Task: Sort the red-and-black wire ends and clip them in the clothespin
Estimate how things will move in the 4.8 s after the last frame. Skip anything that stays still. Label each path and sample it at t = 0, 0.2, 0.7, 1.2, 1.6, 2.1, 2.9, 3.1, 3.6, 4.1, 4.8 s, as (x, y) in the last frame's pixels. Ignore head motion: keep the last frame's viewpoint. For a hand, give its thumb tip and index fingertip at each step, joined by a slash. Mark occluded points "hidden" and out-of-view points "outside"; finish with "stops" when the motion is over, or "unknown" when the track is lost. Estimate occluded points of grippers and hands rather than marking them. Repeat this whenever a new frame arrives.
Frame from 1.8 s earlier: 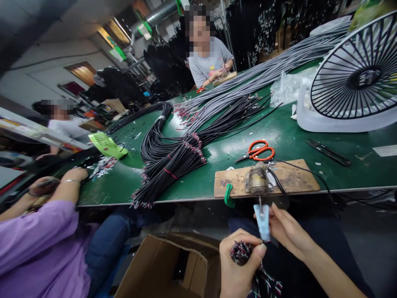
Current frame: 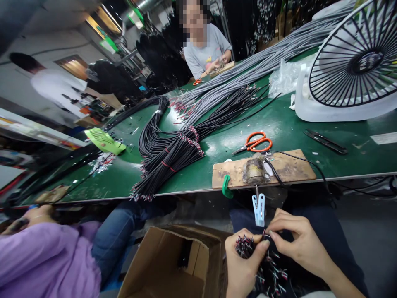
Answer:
bundle of black cables with red wire ends: (245, 247) (248, 246) (236, 254) (240, 240) (239, 244) (250, 247) (246, 251) (247, 251) (237, 238) (239, 241) (247, 250)
left hand: (267, 238)/(264, 248) (269, 240)/(264, 247) (261, 240)/(260, 245) (260, 230)/(262, 234) (261, 235)/(262, 239) (272, 246)/(263, 248) (267, 248)/(264, 251) (271, 249)/(267, 251) (261, 234)/(259, 234) (263, 237)/(260, 240) (264, 247)/(255, 250)
right hand: (267, 232)/(265, 239) (265, 233)/(266, 240) (261, 198)/(252, 210) (260, 194)/(250, 209) (269, 199)/(260, 212) (262, 231)/(265, 243) (268, 238)/(268, 247) (268, 236)/(269, 244) (259, 197)/(250, 206) (267, 198)/(257, 208) (262, 236)/(265, 246)

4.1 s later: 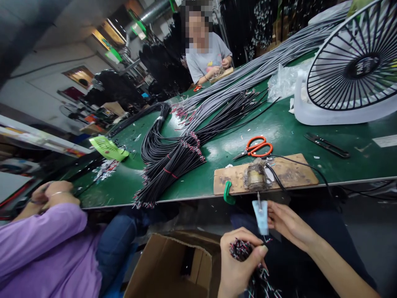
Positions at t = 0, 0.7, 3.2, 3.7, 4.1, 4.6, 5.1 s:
bundle of black cables with red wire ends: (241, 250) (251, 259) (246, 250) (245, 249) (246, 250) (239, 246) (241, 242)
left hand: (266, 246)/(264, 249) (268, 256)/(259, 259) (263, 246)/(261, 252) unknown
right hand: (269, 205)/(260, 215) (265, 244)/(268, 255) (272, 239)/(267, 246) (271, 240)/(269, 248) (268, 239)/(270, 250) (262, 201)/(251, 211) (268, 197)/(253, 211)

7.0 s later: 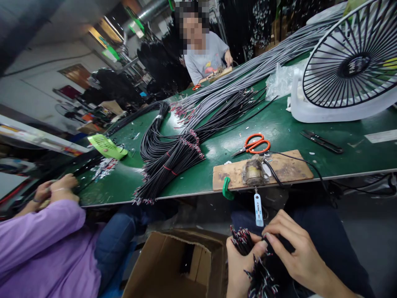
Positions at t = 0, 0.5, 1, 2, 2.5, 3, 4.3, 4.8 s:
right hand: (269, 233)/(265, 241) (266, 232)/(262, 238) (266, 231)/(265, 240) (265, 229)/(262, 238) (265, 230)/(264, 240) (264, 236)/(268, 248) (268, 203)/(262, 210) (262, 228)/(265, 239)

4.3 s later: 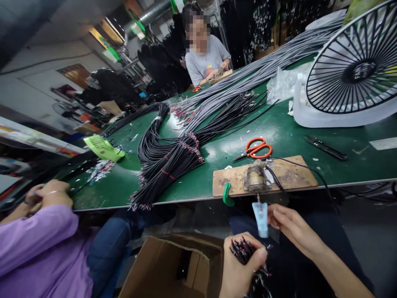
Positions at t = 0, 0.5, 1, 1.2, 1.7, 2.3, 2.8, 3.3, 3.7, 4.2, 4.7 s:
bundle of black cables with red wire ends: (243, 251) (251, 256) (246, 257) (246, 257) (243, 250) (245, 258) (246, 256) (247, 258) (248, 259) (252, 259) (243, 262)
left hand: (264, 248)/(260, 254) (271, 252)/(263, 252) unknown
right hand: (271, 211)/(264, 218) (265, 238)/(268, 251) (268, 245)/(267, 249) (267, 235)/(269, 244) (261, 207)/(255, 221) (263, 227)/(263, 232) (266, 238)/(273, 253) (275, 235)/(270, 238) (279, 248)/(266, 242) (268, 242)/(268, 249) (268, 223)/(266, 234)

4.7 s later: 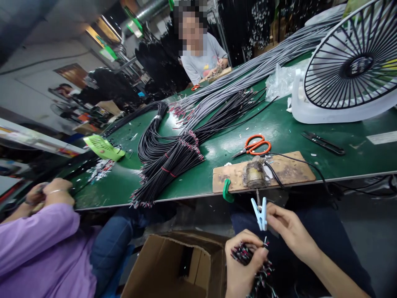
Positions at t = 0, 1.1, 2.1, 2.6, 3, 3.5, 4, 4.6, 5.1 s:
bundle of black cables with red wire ends: (243, 254) (252, 249) (247, 255) (248, 253) (246, 253) (248, 253) (248, 251) (244, 250) (245, 250)
right hand: (267, 217)/(265, 228) (261, 239)/(264, 244) (269, 238)/(265, 245) (270, 235)/(270, 245) (268, 235)/(265, 243) (265, 235)/(266, 244) (266, 243)/(267, 250) (269, 238)/(269, 248) (271, 238)/(265, 246)

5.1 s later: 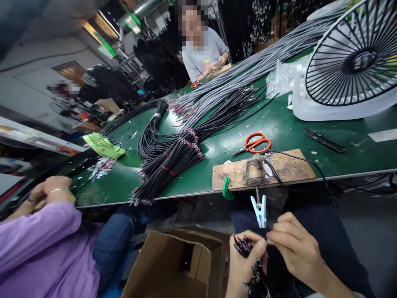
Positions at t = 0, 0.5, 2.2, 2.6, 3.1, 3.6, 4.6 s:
bundle of black cables with red wire ends: (244, 247) (240, 253) (252, 249) (254, 245) (256, 258) (251, 255) (249, 254)
left hand: (263, 241)/(264, 249) (265, 245)/(262, 248) (261, 244)/(254, 246) (263, 241)/(252, 240) (273, 251)/(273, 257) (269, 249)/(269, 259) (266, 240)/(267, 253)
right hand: (270, 235)/(264, 243) (266, 209)/(255, 218) (277, 258)/(270, 270) (273, 247)/(267, 247) (272, 243)/(271, 252) (272, 236)/(273, 249) (269, 234)/(268, 241)

